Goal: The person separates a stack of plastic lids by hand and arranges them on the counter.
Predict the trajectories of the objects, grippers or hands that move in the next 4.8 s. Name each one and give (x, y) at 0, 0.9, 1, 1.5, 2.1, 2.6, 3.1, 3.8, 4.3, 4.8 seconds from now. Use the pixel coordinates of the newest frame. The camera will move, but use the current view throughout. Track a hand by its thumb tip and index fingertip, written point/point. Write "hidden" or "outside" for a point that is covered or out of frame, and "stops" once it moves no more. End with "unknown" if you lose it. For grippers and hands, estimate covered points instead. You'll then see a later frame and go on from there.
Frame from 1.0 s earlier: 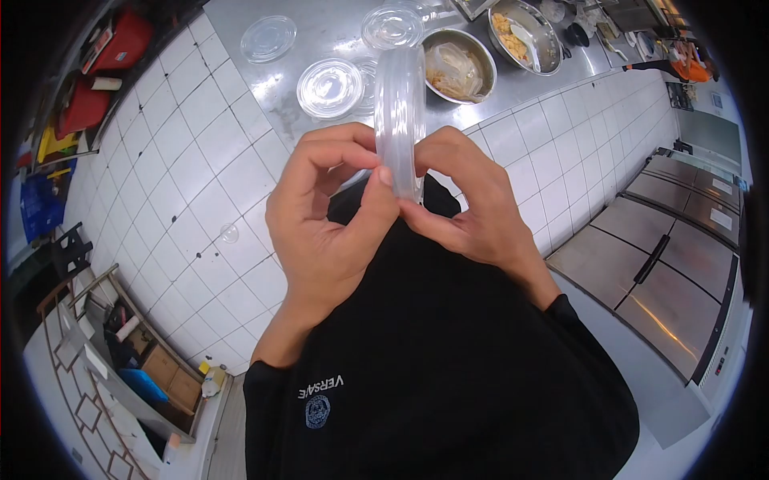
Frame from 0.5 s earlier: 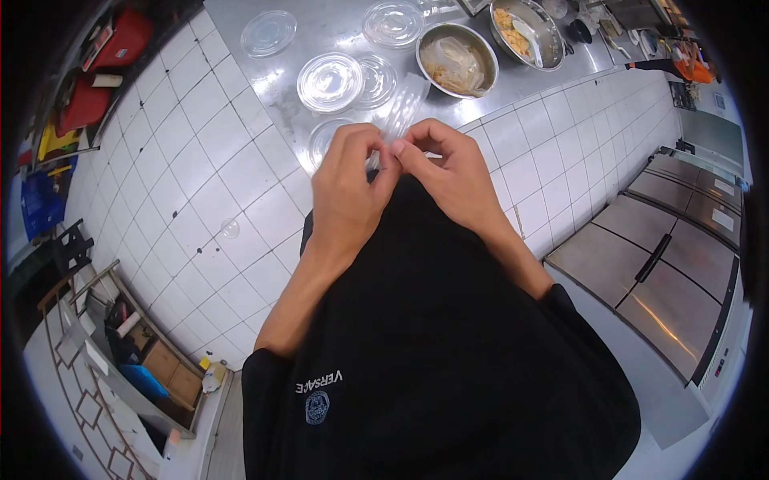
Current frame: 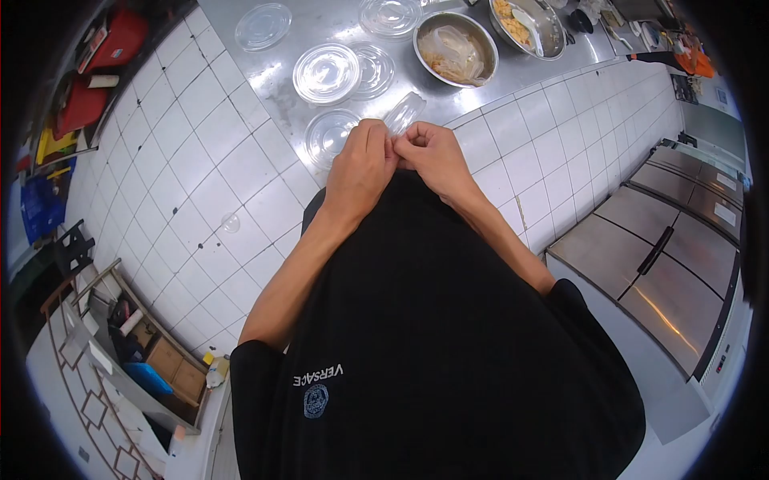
stack of clear plastic lids: (401, 118) (398, 122) (398, 122) (384, 116) (351, 70) (371, 98) (379, 103) (383, 94) (395, 86) (395, 89)
single clear plastic lid: hidden hidden hidden (407, 127) (385, 72) stops
left hand: (391, 147)/(387, 138) (386, 139)/(378, 134) (386, 139)/(378, 135) (380, 133)/(372, 130) (345, 114)/(337, 110) (365, 137)/(359, 124) (369, 136)/(363, 124) stops
right hand: (395, 140)/(397, 147) (395, 132)/(395, 146) (395, 132)/(395, 147) (412, 131)/(427, 116) (366, 110)/(362, 100) (365, 135)/(370, 141) (369, 135)/(377, 144) (374, 133)/(376, 138) (382, 140)/(375, 129) (386, 140)/(378, 134)

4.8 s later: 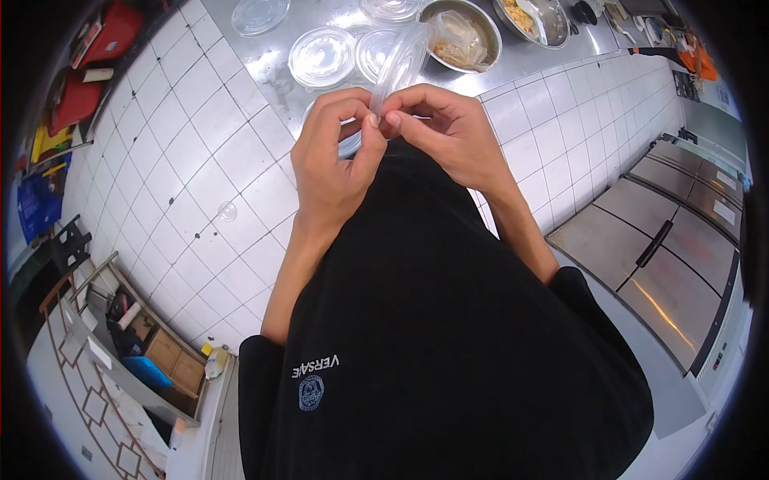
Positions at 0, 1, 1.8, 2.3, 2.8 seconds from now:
stack of clear plastic lids: (400, 68) (411, 78) (407, 74) (414, 82) (340, 51)
left hand: (375, 118)/(371, 107) (395, 123)/(383, 112) (390, 116)/(374, 103) (392, 114)/(375, 92) (382, 91)/(363, 63)
right hand: (391, 121)/(382, 115) (388, 114)/(397, 121) (382, 106)/(389, 111) (383, 106)/(391, 111) (372, 68)/(372, 65)

